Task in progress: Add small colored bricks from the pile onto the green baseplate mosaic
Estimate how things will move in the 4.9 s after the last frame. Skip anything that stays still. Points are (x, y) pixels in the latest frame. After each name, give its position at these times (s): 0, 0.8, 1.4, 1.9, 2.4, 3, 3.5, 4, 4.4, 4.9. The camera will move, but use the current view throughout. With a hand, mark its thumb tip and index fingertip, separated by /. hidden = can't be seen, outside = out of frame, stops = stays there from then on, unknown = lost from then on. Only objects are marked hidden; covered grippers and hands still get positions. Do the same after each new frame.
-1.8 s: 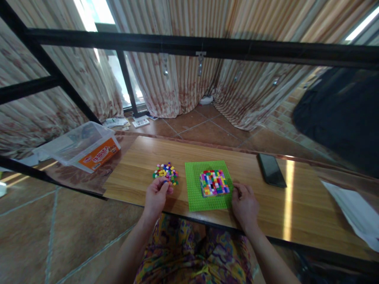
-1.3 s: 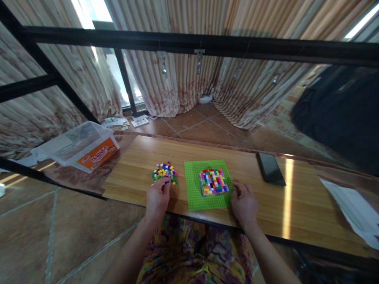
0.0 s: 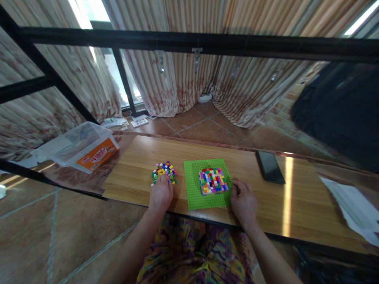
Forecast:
small colored brick: hidden (177, 178) (194, 171) (201, 169) (202, 170) (203, 171) (203, 171) hidden hidden hidden
left hand: (169, 181)/(170, 182) (176, 181)/(179, 179) (194, 173)/(196, 171) (200, 172)/(201, 169) (200, 174)/(204, 170) (201, 173)/(203, 170) (201, 173)/(204, 171) (176, 188)/(179, 186) (172, 186)/(175, 183) (174, 185)/(175, 186)

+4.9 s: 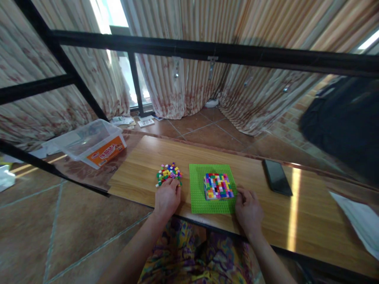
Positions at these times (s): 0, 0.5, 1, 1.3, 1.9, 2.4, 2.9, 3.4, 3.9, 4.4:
small colored brick: hidden (189, 180) (208, 175) (210, 174) (210, 174) hidden hidden hidden hidden hidden
left hand: (178, 187)/(179, 188) (188, 185)/(191, 185) (208, 176)/(211, 176) (209, 176)/(212, 177) (209, 177)/(212, 178) (206, 177)/(207, 169) (209, 175)/(212, 175) (206, 179)/(206, 175) (180, 185)/(184, 183) (194, 185)/(198, 184)

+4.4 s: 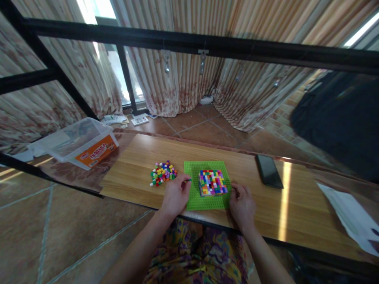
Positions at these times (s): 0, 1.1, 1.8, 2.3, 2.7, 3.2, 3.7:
small colored brick: (190, 180) (211, 173) hidden hidden hidden hidden hidden
left hand: (189, 183)/(192, 181) (208, 178)/(210, 175) (207, 184)/(212, 177) (207, 185)/(213, 178) (201, 187)/(206, 179) (173, 182)/(176, 177) (174, 180)/(175, 178)

